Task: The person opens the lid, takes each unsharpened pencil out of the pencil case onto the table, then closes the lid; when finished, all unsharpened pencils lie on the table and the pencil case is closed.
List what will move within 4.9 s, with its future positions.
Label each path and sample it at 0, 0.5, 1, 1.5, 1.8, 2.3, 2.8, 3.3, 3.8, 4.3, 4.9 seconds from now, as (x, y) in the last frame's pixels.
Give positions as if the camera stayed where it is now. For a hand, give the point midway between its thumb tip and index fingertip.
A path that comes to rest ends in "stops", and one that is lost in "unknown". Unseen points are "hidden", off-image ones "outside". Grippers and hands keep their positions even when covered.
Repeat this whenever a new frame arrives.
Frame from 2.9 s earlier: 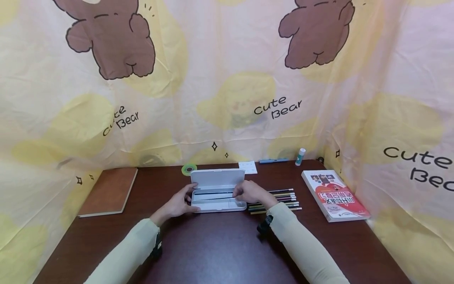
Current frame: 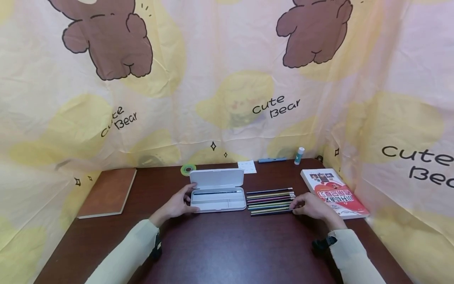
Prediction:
dark blue unsharpened pencil: (215, 192) (215, 192) (215, 192) (215, 192) (215, 192) (215, 195) (214, 199) (214, 199) (216, 198) (225, 196) (248, 198)
right hand: (296, 211) (291, 207) (272, 195) (253, 193) (243, 193) (238, 197) (238, 201) (238, 200) (239, 198) (249, 196) (273, 199)

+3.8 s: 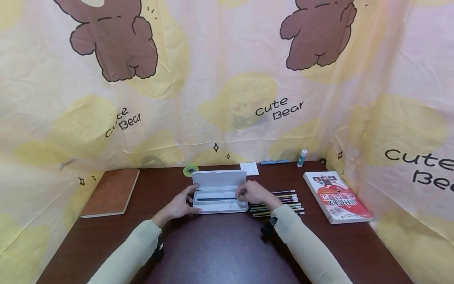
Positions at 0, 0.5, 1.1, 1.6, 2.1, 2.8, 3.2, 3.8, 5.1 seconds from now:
dark blue unsharpened pencil: (219, 200) (228, 197) (250, 200) (269, 210) (276, 218) stops
right hand: (241, 200) (251, 198) (275, 201) (294, 208) (301, 215) (299, 213) (289, 200) (263, 186) (249, 177)

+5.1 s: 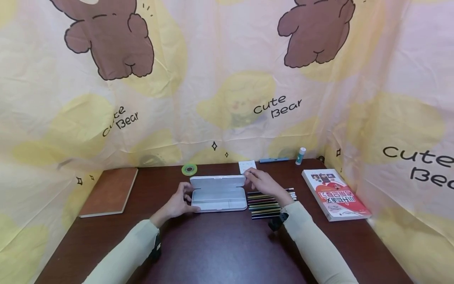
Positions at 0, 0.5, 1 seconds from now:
right hand: (248, 176) (245, 191) (244, 196)

